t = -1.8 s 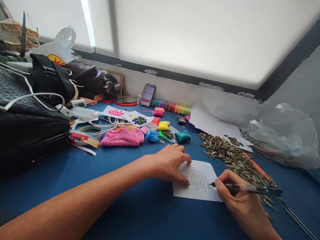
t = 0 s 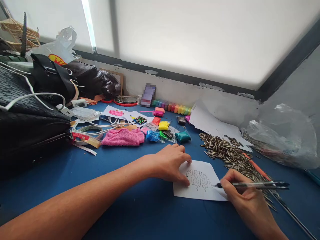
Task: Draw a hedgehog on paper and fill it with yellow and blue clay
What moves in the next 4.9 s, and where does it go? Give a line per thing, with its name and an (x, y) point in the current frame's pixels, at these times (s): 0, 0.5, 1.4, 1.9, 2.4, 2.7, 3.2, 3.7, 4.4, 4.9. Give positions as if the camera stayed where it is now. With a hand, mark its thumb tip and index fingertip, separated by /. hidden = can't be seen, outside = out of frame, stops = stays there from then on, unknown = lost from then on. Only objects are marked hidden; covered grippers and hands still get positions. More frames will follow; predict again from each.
black pen: (251, 185) (250, 190) (248, 190) (250, 189) (249, 190) (253, 189) (250, 189) (258, 181) (230, 194) (231, 177)
left hand: (191, 186)/(189, 167) (191, 187)/(189, 167) (191, 188)/(189, 168) (190, 186)/(189, 168) (190, 186)/(190, 168) (190, 186)/(190, 168) (190, 186)/(189, 167) (190, 182)/(191, 164) (180, 168)/(178, 160) (180, 166)/(179, 160)
right hand: (220, 178)/(227, 192) (219, 178)/(225, 193) (217, 178)/(223, 193) (219, 178)/(224, 194) (218, 180)/(223, 194) (221, 179)/(226, 194) (219, 180)/(225, 194) (226, 173)/(233, 189) (230, 175)/(220, 175) (226, 175)/(220, 172)

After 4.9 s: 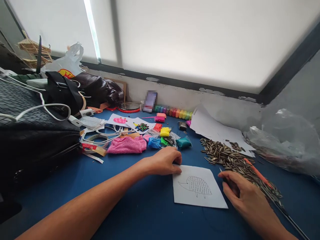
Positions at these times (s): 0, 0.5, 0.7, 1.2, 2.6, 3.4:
left hand: (180, 173)/(179, 166) (180, 172)/(179, 166) (179, 172)/(180, 166) (180, 169)/(181, 167) (179, 165)/(182, 165) (178, 166)/(182, 164)

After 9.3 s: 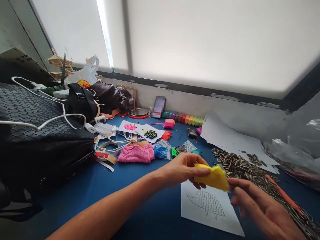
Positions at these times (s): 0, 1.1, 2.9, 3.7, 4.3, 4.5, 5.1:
bag of yellow clay: (213, 177) (208, 198) (206, 198) (208, 203) (212, 205) (209, 203) (211, 202)
left hand: (218, 172)/(209, 172) (211, 191)/(217, 194) (222, 193)/(213, 191) (231, 207)/(212, 195) (232, 209)/(215, 195) (230, 208)/(212, 193) (237, 205)/(212, 193)
right hand: (231, 190)/(228, 191) (219, 194)/(216, 199) (216, 201)/(215, 198) (217, 205)/(215, 203) (221, 205)/(223, 215) (221, 204)/(221, 210) (224, 203)/(218, 204)

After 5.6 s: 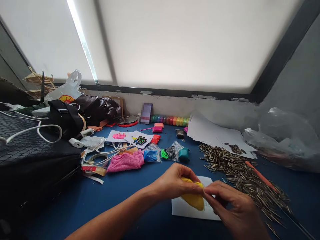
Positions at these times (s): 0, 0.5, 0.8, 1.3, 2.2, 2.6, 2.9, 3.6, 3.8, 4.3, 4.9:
paper with hedgehog drawing: (194, 205) (194, 205) (194, 205) (194, 205) (194, 202) (195, 186) stops
bag of yellow clay: (194, 195) (192, 194) (187, 185) (174, 169) (164, 163) stops
small piece of yellow clay: hidden hidden (209, 194) (203, 188) (206, 184) (206, 185) (203, 192) (198, 193) (198, 191) (199, 194) (200, 195)
left hand: (211, 193)/(198, 188) (200, 192)/(198, 190) (195, 182)/(193, 180) (177, 163)/(178, 161) (186, 182)/(185, 181) (182, 172)/(187, 173) (182, 182)/(183, 182) (193, 208)/(193, 187) (193, 208)/(194, 188) (193, 208)/(195, 186) (192, 208)/(195, 184)
right hand: (203, 194)/(198, 195) (199, 195)/(198, 201) (205, 192)/(207, 201) (202, 188)/(200, 193) (205, 187)/(204, 189) (206, 187)/(206, 188) (205, 192)/(205, 198) (199, 191)/(201, 200) (199, 190)/(200, 198) (204, 196)/(199, 200) (209, 204)/(199, 200)

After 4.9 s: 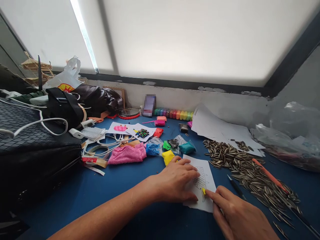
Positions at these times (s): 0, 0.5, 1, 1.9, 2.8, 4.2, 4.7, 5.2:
small piece of yellow clay: (204, 191) (203, 190) (203, 190) (204, 191) (204, 192) hidden hidden (200, 186)
right hand: (214, 201)/(203, 196) (215, 200)/(201, 190) (216, 203)/(204, 201) (215, 197)/(205, 197) (208, 200)/(210, 211) (206, 188)/(201, 188) (206, 194)/(199, 190) (208, 192)/(203, 193)

